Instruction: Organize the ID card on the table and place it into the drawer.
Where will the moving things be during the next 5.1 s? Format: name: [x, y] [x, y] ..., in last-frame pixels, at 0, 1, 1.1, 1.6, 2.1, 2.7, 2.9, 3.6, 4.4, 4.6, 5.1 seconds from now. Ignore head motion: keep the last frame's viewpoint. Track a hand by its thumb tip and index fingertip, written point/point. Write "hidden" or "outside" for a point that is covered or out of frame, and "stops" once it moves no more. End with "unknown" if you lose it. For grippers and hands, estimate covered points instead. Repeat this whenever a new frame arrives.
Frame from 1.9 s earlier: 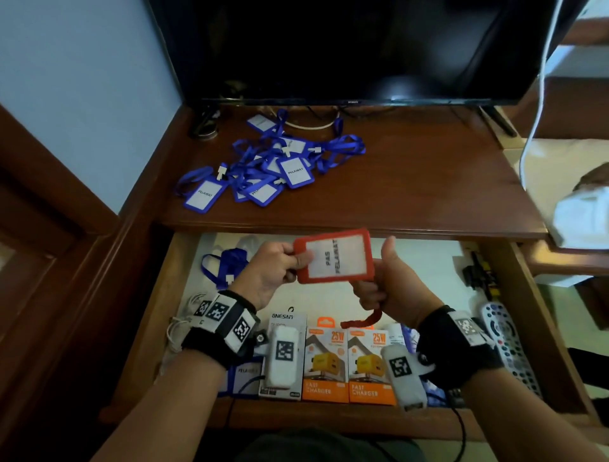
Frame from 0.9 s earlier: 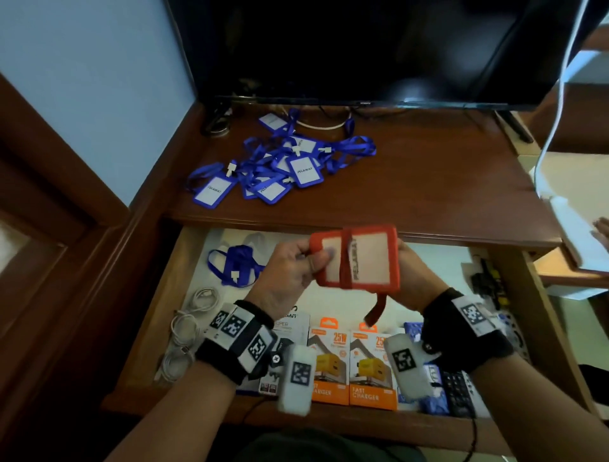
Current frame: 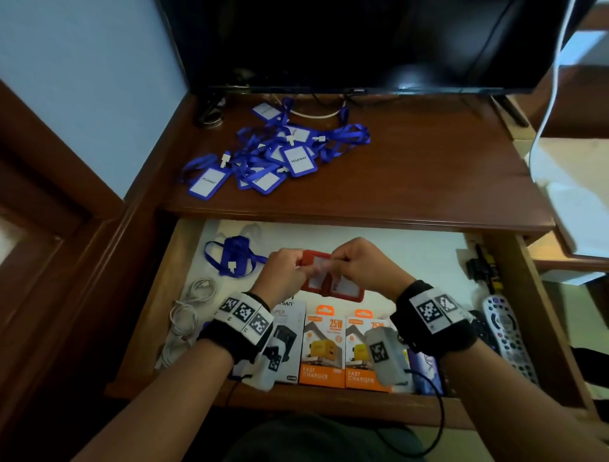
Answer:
red ID card holder with lanyard: [332, 276] [303, 241] [292, 237] [246, 247] [216, 327] [233, 347] [233, 351] [246, 343] stops
blue ID card holder with lanyard: [236, 255] [236, 255] [236, 255] [236, 255] [236, 255] [223, 252] [218, 250] [263, 253] [323, 257] [335, 279] [378, 284]
left hand: [326, 263]/[318, 270] [277, 229]/[286, 226] [262, 225]/[276, 222] [225, 246]/[236, 244] [235, 308]/[222, 309] [252, 328]/[245, 319] [254, 330]/[253, 317] [283, 249]/[285, 218] [332, 250]/[339, 237] [345, 265]/[350, 259] [394, 259]/[383, 263]
right hand: [323, 262]/[338, 279] [287, 234]/[285, 238] [279, 230]/[275, 240] [256, 258]/[249, 271] [244, 260]/[248, 246] [257, 259]/[255, 260] [262, 244]/[256, 250] [270, 177]/[271, 201] [494, 192]/[479, 191] [452, 217]/[445, 216] [403, 233]/[396, 254]

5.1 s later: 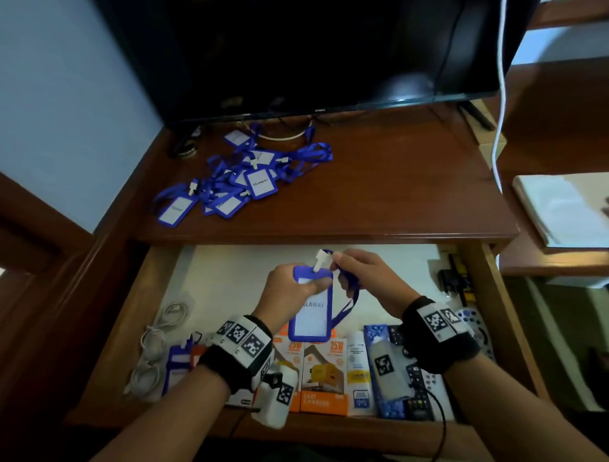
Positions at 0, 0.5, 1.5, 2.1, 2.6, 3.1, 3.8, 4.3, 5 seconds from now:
blue ID card holder with lanyard: [311, 305] [314, 261] [312, 262] [341, 254] [358, 325] [331, 233] [341, 288] [302, 288] [166, 242]
left hand: [329, 278]/[318, 283] [303, 232]/[302, 235] [293, 266]/[295, 273] [327, 264]/[330, 270] [335, 311]/[330, 313] [310, 245]/[318, 247] [323, 282]/[324, 280] [280, 283]/[291, 269] [151, 250]/[166, 245]
right hand: [333, 252]/[332, 273] [326, 268]/[323, 277] [347, 271]/[354, 289] [344, 251]/[349, 269] [361, 272]/[368, 283] [345, 278]/[353, 296] [331, 271]/[340, 289] [287, 271]/[300, 284] [186, 269]/[177, 279]

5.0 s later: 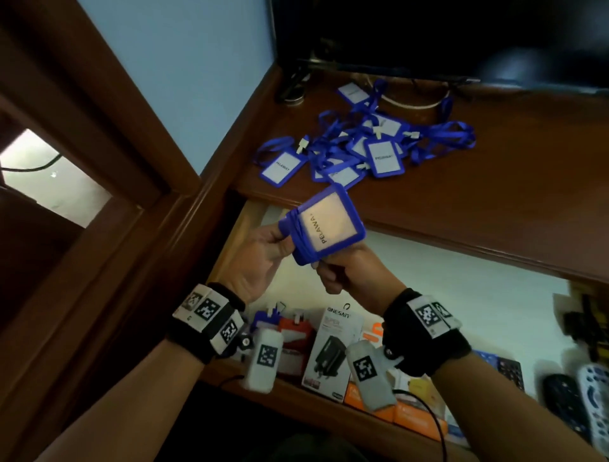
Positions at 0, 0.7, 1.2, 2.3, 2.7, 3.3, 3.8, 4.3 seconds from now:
blue ID card holder with lanyard: [323, 224] [250, 336] [257, 341] [263, 340] stops
blue ID card holder with lanyard: [283, 167] [283, 167] [289, 176] [359, 224] [496, 205] outside [513, 323] [527, 351]
left hand: [307, 230]/[316, 225] [257, 311]/[250, 309] [262, 319]/[253, 317] [315, 256]/[307, 213] [357, 247]/[358, 248] [399, 187]/[409, 176] [527, 308]/[538, 307] [555, 347]/[568, 319]
right hand: [321, 253]/[317, 265] [280, 192]/[292, 174] [281, 218]/[286, 176] [356, 227]/[356, 239] [509, 217]/[510, 216] outside [564, 397]/[542, 344] [608, 323]/[568, 304]

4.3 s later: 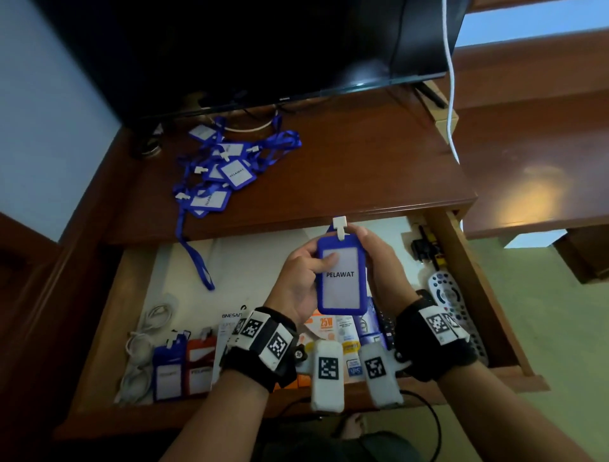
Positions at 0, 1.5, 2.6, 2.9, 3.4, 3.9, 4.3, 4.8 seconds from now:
blue ID card holder with lanyard: [341, 273] [197, 239] [192, 200] [169, 173] [206, 259] [139, 177] [98, 238] [169, 344]
left hand: [339, 259]/[344, 238] [186, 243]/[183, 217] [185, 220]/[187, 212] [185, 191]/[180, 187] [191, 260]/[197, 246] [142, 205]/[140, 197] [107, 257]/[103, 260] [164, 342]/[163, 338]
right hand: [356, 228]/[338, 227] [228, 251]/[233, 266] [259, 208]/[269, 230] [199, 209]/[201, 239] [223, 212]/[218, 220] [210, 245]/[213, 259] [201, 287]/[210, 305] [145, 299]/[151, 323]

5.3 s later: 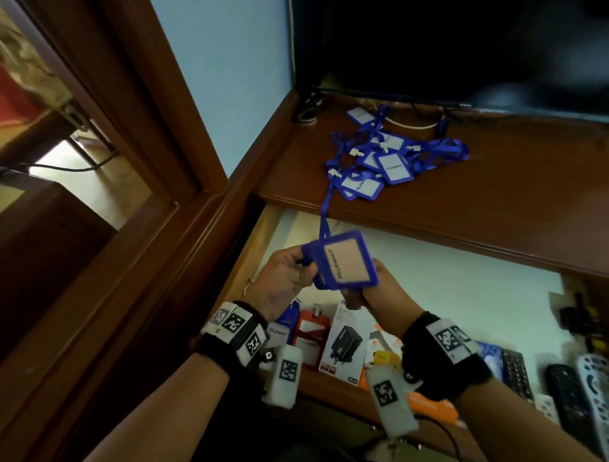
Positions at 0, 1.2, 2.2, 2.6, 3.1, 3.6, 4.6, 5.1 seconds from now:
blue ID card holder with lanyard: [341, 261] [269, 322] [280, 332] stops
blue ID card holder with lanyard: [361, 185] [358, 182] [369, 201] [390, 197] [498, 232] [555, 283] [521, 317] [532, 289]
left hand: [323, 267]/[330, 255] [273, 296]/[268, 299] [318, 266]/[318, 251] [354, 207]/[345, 167] [381, 210]/[377, 213] [401, 221]/[408, 223] [549, 285]/[533, 290] [524, 253]/[532, 253]
right hand: [341, 268]/[340, 282] [347, 227]/[363, 198] [378, 222]/[384, 214] [402, 209]/[407, 210] [514, 245]/[519, 246] [568, 295]/[572, 295] [551, 289]/[545, 298] [579, 274]/[565, 306]

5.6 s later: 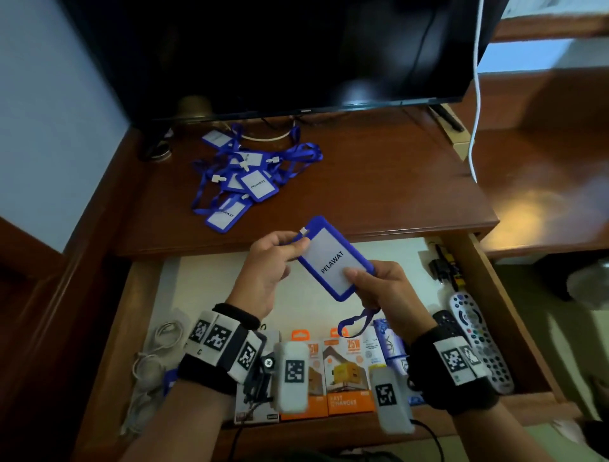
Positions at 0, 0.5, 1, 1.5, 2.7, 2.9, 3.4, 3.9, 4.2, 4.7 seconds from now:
blue ID card holder with lanyard: [332, 258] [285, 276] [259, 296] [268, 315] [240, 242] [265, 255] [284, 296] [233, 235] [248, 267] [277, 321]
left hand: [307, 240]/[304, 235] [258, 269]/[267, 250] [240, 299]/[247, 293] [250, 315]/[254, 318] [228, 251]/[233, 257] [255, 260]/[253, 272] [257, 290]/[259, 301] [214, 247]/[222, 248] [231, 270]/[233, 281] [256, 318]/[255, 325]
right hand: [347, 270]/[353, 288] [301, 282]/[309, 297] [275, 289]/[282, 304] [284, 302]/[292, 321] [279, 294]/[268, 302] [270, 277]/[263, 281] [299, 280]/[296, 293] [256, 287]/[270, 305] [239, 302]/[254, 319] [263, 283]/[279, 299]

